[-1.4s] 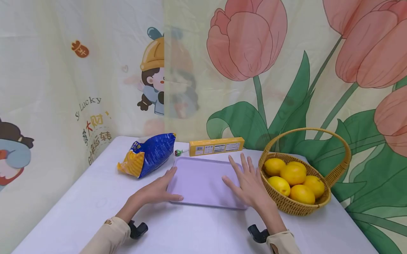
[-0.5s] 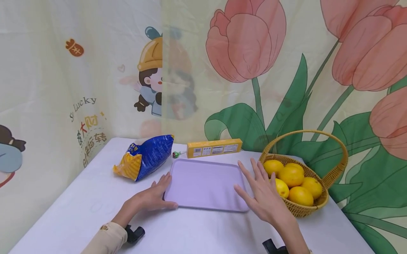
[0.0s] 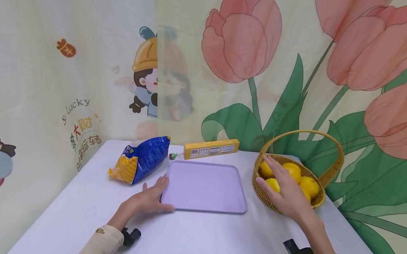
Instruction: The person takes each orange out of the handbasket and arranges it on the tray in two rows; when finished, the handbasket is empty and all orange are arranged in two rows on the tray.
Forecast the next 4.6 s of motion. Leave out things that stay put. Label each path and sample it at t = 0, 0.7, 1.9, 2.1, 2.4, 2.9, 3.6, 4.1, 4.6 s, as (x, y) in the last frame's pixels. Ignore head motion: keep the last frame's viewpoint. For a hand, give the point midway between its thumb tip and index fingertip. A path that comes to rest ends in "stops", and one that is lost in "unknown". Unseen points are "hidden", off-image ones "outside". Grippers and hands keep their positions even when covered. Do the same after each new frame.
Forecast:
orange: (292, 171) (292, 171) (283, 170) (283, 169) (283, 169) (283, 168) (266, 163) (237, 152) (215, 148)
right hand: (260, 168) (292, 165) (289, 165) (288, 165) (287, 163) (288, 163) (272, 157) (240, 147) (216, 143)

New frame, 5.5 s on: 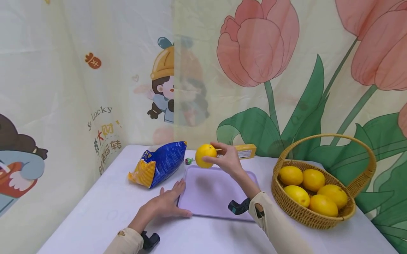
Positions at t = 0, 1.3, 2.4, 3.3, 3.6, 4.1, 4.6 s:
orange: (206, 156) (198, 165) stops
right hand: (206, 151) (196, 162) (203, 155) (248, 168) (275, 172) (287, 166) (290, 160)

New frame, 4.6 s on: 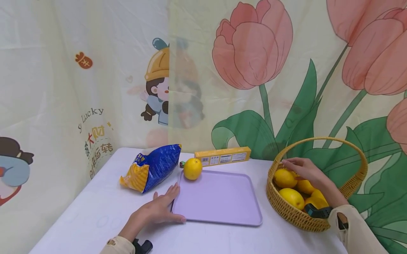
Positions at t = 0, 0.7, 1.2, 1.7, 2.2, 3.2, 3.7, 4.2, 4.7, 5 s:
orange: (285, 179) (284, 179) (282, 181) (282, 182) (282, 180) (288, 174) (281, 175) (261, 169) (247, 167) (240, 166)
right hand: (285, 162) (288, 165) (280, 172) (280, 177) (281, 176) (287, 165) (280, 166) (260, 161) (245, 159) (238, 159)

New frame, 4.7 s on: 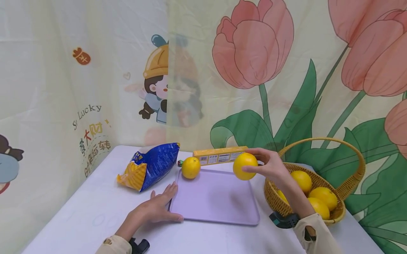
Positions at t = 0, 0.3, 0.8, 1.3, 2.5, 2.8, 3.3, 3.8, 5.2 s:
orange: (245, 167) (238, 166) (232, 167) (225, 170) (219, 170) stops
right hand: (244, 159) (236, 158) (230, 160) (222, 164) (215, 166) (215, 166) (219, 164) (229, 160) (299, 158)

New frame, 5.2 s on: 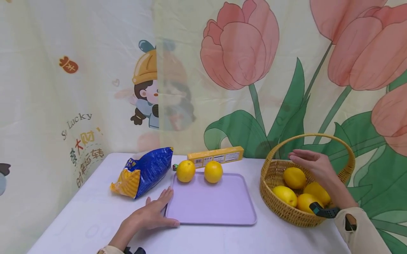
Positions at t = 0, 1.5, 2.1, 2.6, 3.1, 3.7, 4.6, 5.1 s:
orange: (294, 178) (295, 180) (294, 180) (293, 179) (295, 173) (301, 171) (271, 167) (252, 165)
right hand: (292, 155) (294, 174) (291, 173) (291, 173) (297, 164) (302, 161) (270, 158) (252, 156)

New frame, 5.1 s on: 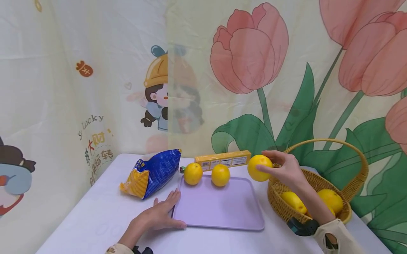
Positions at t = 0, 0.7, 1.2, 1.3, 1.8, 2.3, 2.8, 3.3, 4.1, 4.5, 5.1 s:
orange: (260, 168) (251, 171) (248, 175) stops
orange: (293, 202) (293, 202) (293, 202) (293, 202) (293, 202) (293, 202) (293, 202) (293, 202) (293, 202) (293, 202) (293, 193)
right hand: (260, 159) (249, 163) (245, 167) (245, 168) (245, 170) (245, 171) (243, 171) (244, 170) (257, 172) (276, 182) (289, 177)

